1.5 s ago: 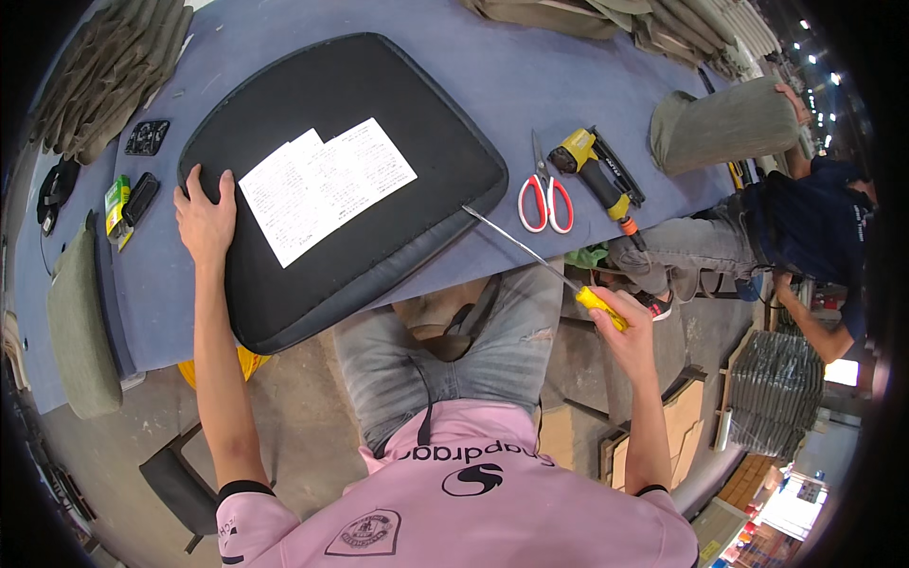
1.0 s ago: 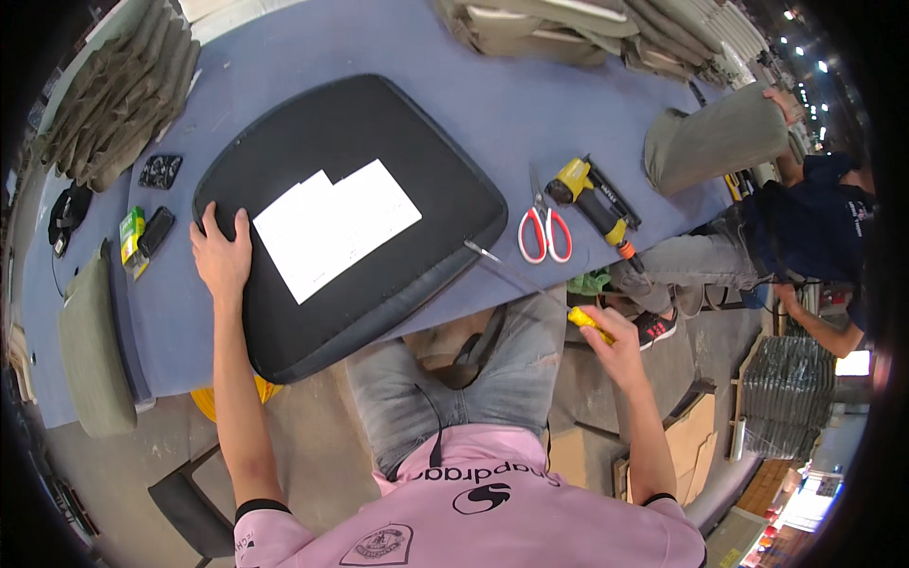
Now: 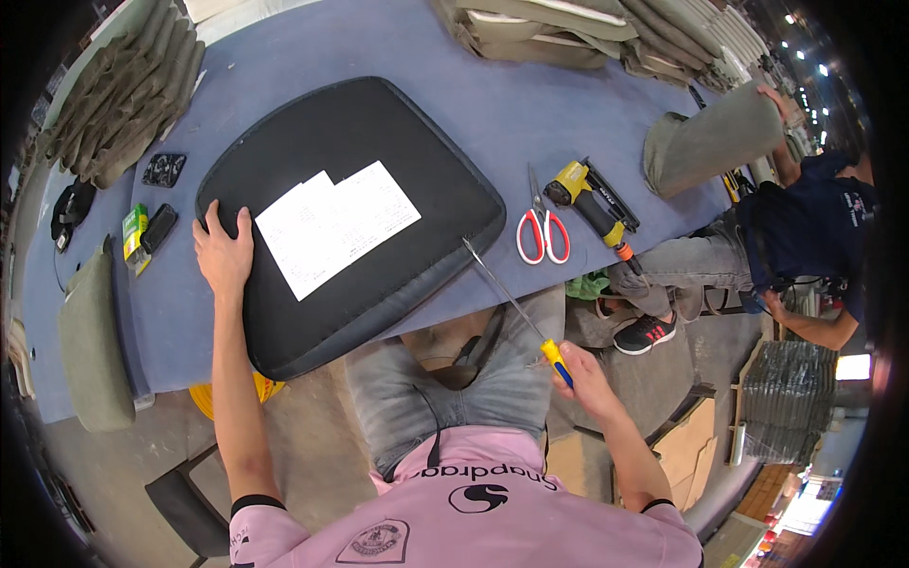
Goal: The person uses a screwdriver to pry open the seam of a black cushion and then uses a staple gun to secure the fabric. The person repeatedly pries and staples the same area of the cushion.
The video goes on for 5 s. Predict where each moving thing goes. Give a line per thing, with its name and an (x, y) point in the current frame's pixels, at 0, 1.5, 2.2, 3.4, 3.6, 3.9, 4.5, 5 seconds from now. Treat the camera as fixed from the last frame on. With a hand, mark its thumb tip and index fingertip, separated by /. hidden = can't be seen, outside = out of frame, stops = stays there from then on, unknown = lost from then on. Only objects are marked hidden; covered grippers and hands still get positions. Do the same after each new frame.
black seat cushion with white labels: (348, 224) (348, 229) (343, 224) (348, 203) stops
long yellow-handled screwdriver: (520, 311) (555, 291) (526, 303) (534, 378) (537, 369) (543, 358) (542, 350) (545, 342)
left hand: (243, 212)/(211, 201) (241, 214)/(210, 203) (240, 211)/(210, 200) (463, 225)/(470, 223) (461, 224)/(466, 221) stops
right hand: (560, 345)/(543, 359) (591, 332)/(592, 316) (561, 329)/(542, 358) (564, 406)/(542, 408) (557, 402)/(534, 403) (563, 390)/(543, 397) (562, 384)/(542, 391) (564, 376)/(543, 380)

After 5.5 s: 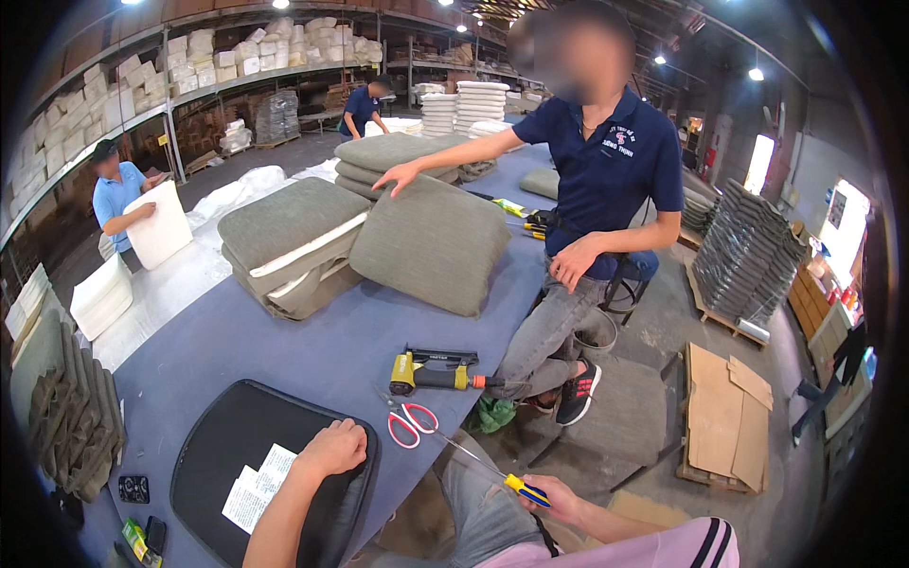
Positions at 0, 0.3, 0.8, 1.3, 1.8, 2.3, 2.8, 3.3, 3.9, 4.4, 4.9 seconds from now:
black seat cushion with white labels: (276, 479) (276, 479) (287, 495) (287, 497) (286, 497) (285, 496) (286, 496) (290, 500) (300, 499) stops
long yellow-handled screwdriver: (491, 469) (482, 473) (473, 479) (469, 490) (471, 484) (466, 468) (460, 478) (502, 440) (463, 474) (457, 486) (461, 494)
left hand: (360, 451)/(357, 447) (340, 402)/(333, 391) (362, 435)/(349, 425) (363, 430)/(351, 420) unknown
right hand: (525, 476)/(515, 491) (515, 486)/(503, 494) (522, 499)/(507, 496) (519, 500)/(505, 499) (516, 487)/(505, 492) (517, 472)/(505, 460) (510, 482)/(503, 468) (539, 458)/(531, 445) (513, 472)/(511, 473) (508, 483)/(510, 487) (498, 496)/(510, 517)

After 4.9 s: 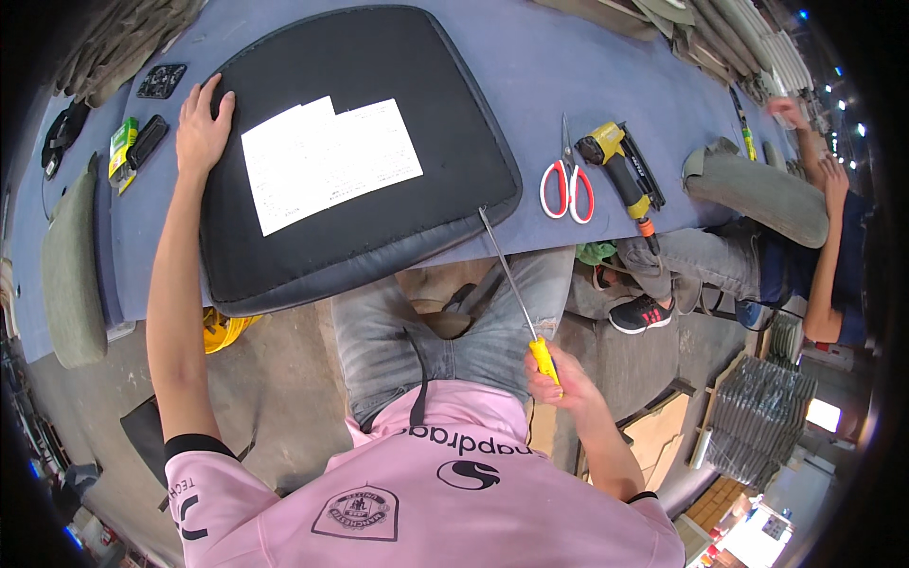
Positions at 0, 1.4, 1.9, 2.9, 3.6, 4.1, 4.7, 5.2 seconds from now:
long yellow-handled screwdriver: (520, 298) (505, 288) (513, 301) (542, 318) (579, 279) (533, 334) (539, 327) (583, 367)
left hand: (228, 94)/(214, 74) (231, 95)/(217, 74) (330, 176)/(335, 148) (389, 250)/(385, 227) (424, 271)/(431, 232) (351, 269)/(341, 245) (381, 274)/(379, 267) (498, 366)/(502, 349)
right hand: (543, 334)/(533, 366) (550, 338)/(555, 316) (554, 354)/(558, 335) (600, 360)/(592, 349) (619, 343)/(607, 329) (586, 359)/(583, 347) (579, 355)/(580, 346) (633, 383)/(630, 372)

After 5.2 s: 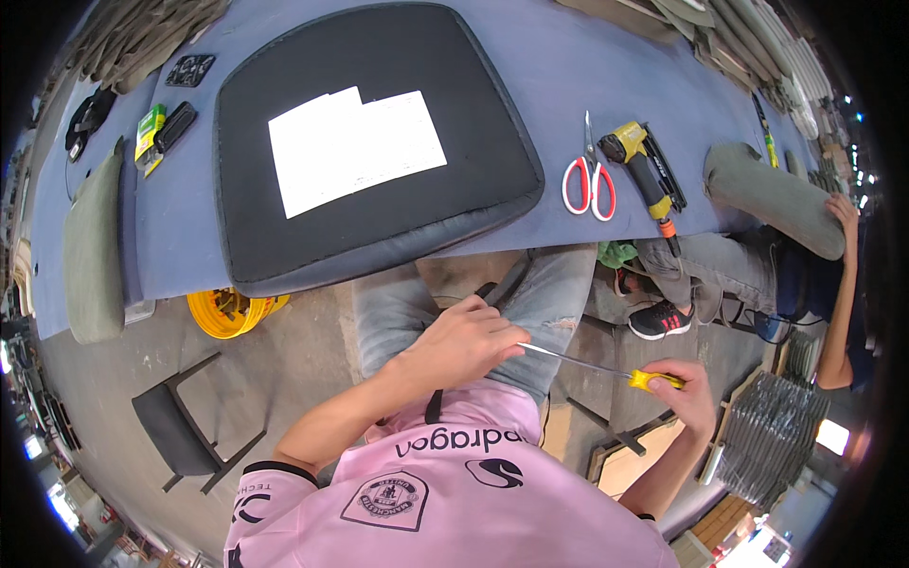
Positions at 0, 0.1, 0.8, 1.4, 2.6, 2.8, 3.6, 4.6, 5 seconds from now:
black seat cushion with white labels: (372, 148) (372, 148) (379, 147) (378, 148) outside outside (382, 110) (337, 127) (328, 130)
long yellow-handled screwdriver: (599, 368) (606, 369) (588, 282) (579, 282) (575, 217) (570, 220) (588, 234) (478, 261) (479, 259)
left hand: (515, 360)/(519, 343) (512, 354)/(514, 340) (484, 212)/(484, 195) (438, 219)/(435, 201) outside outside (401, 145)/(376, 137) (378, 226)/(327, 157) (378, 226)/(327, 158)
right hand: (649, 385)/(646, 375) (660, 386)/(656, 377) (612, 346)/(629, 316) (609, 351)/(625, 320) (581, 300)/(594, 276) (580, 301)/(591, 276) (594, 323)/(609, 296) (547, 321)/(541, 276) (559, 321)/(540, 268)

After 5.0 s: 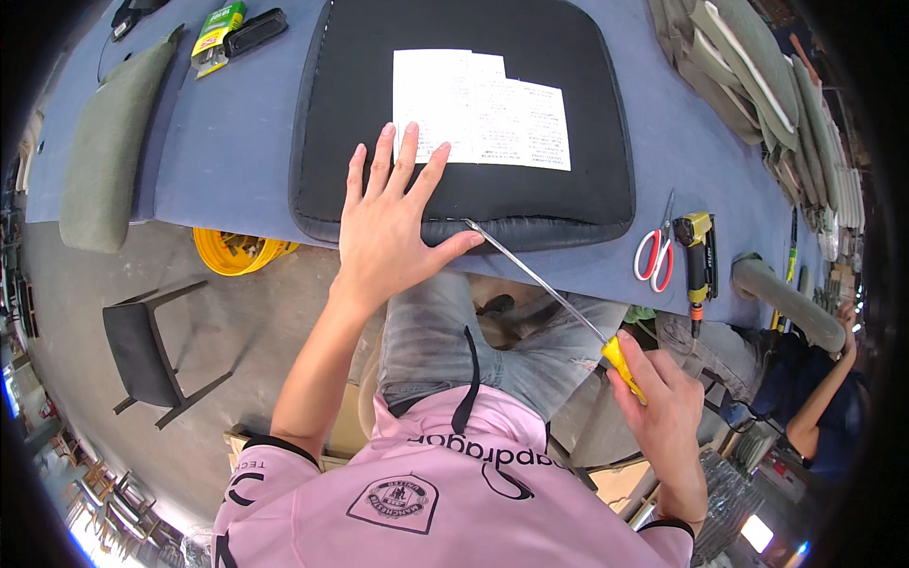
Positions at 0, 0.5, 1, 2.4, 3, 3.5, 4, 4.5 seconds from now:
black seat cushion with white labels: (466, 116) (452, 112) hidden (487, 123) (460, 122) (443, 115) (438, 104) (471, 101)
long yellow-handled screwdriver: (564, 302) (536, 315) (517, 312) (512, 315) (554, 292) (560, 294) (497, 317) (500, 298)
right hand: (612, 378)/(622, 334) (559, 384)/(574, 344) (537, 385)/(546, 350) (542, 383)/(532, 343) (602, 359)/(600, 308) (618, 365)/(613, 302) (510, 388)/(515, 349) (521, 370)/(530, 330)

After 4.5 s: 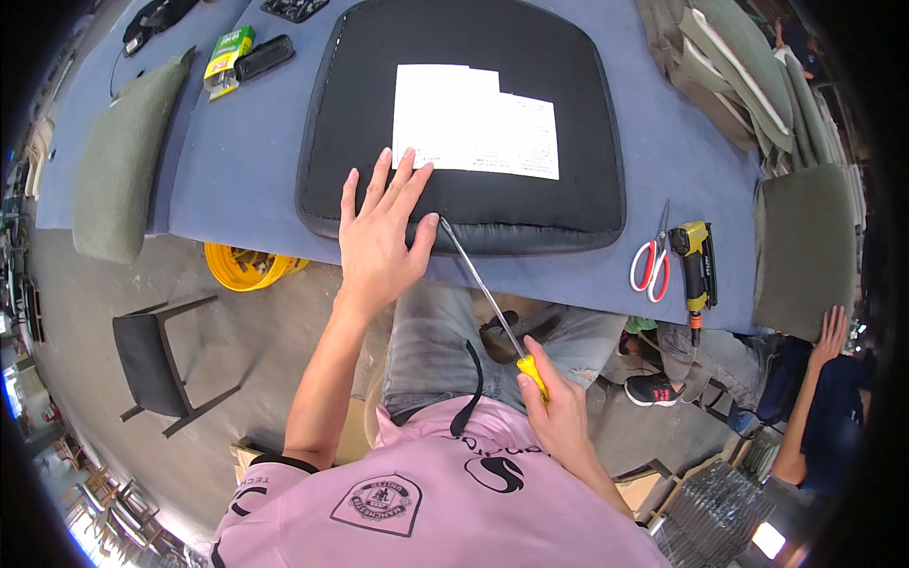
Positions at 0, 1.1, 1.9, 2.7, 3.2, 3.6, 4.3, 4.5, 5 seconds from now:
black seat cushion with white labels: (463, 125) (482, 124) (500, 130) (468, 127) (461, 126) (481, 123) (479, 123) (471, 121) (447, 126)
long yellow-handled screwdriver: (498, 311) (488, 316) (576, 312) (578, 286) (575, 307) (527, 301) (601, 281) (606, 272) (576, 291)
left hand: (425, 218)/(425, 166) (430, 219)/(425, 171) (444, 237)/(440, 191) (488, 196)/(466, 195) (485, 201)/(468, 195) (478, 193)/(471, 180) (478, 188)/(466, 179) (481, 190)/(475, 170) (479, 193)/(478, 168)
right hand: (519, 380)/(528, 341) (520, 358)/(480, 368) (598, 379)/(608, 349) (625, 355)/(626, 311) (613, 381)/(613, 331) (541, 371)/(540, 341) (644, 345)/(642, 306) (658, 339)/(650, 295) (598, 357)/(603, 320)

